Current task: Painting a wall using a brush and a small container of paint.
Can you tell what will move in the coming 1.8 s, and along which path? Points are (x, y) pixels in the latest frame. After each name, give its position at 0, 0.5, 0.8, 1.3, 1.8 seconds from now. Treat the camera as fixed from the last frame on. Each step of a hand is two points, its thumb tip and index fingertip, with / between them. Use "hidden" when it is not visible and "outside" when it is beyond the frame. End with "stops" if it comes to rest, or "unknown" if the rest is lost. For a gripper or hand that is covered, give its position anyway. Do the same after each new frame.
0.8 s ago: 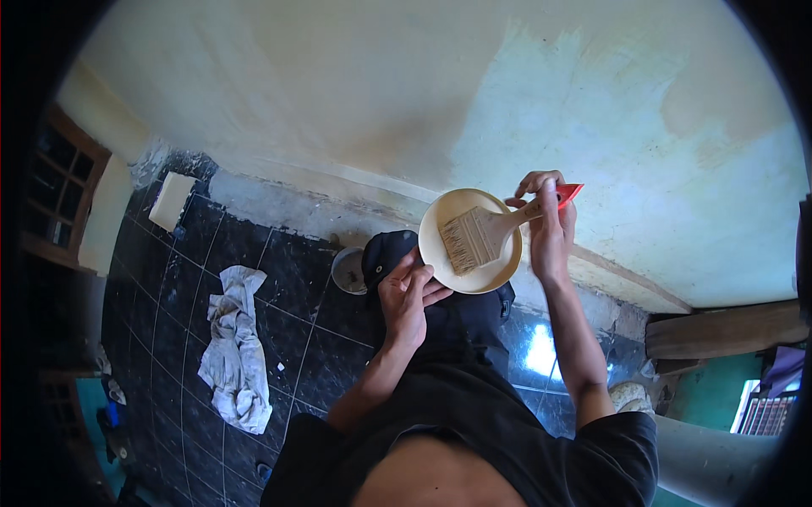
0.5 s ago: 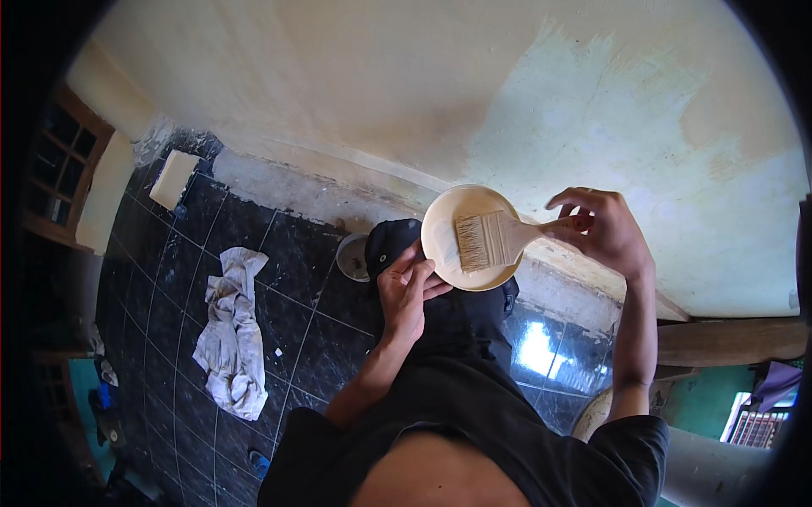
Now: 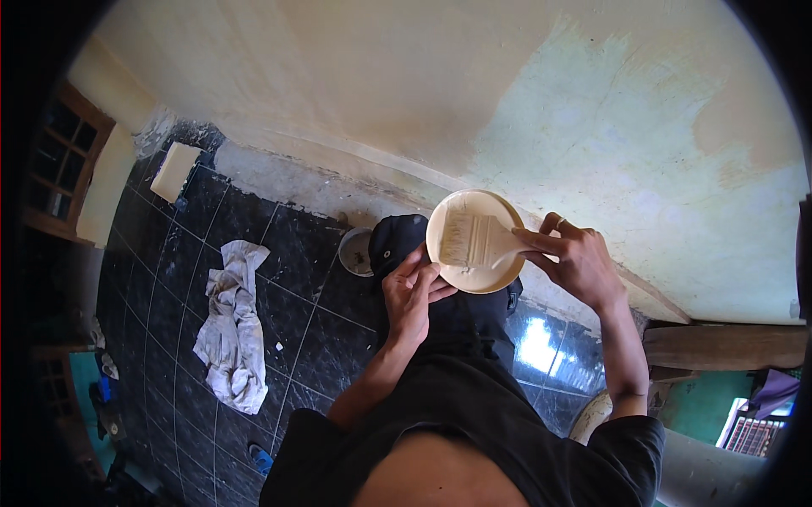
paintbrush with red-tipped handle: (495, 242) (504, 243) (510, 230) (528, 242) (523, 246)
right hand: (532, 250)/(524, 228) (536, 239)/(533, 232) (537, 228)/(536, 223) (561, 235)/(558, 225) (562, 260)/(556, 254)

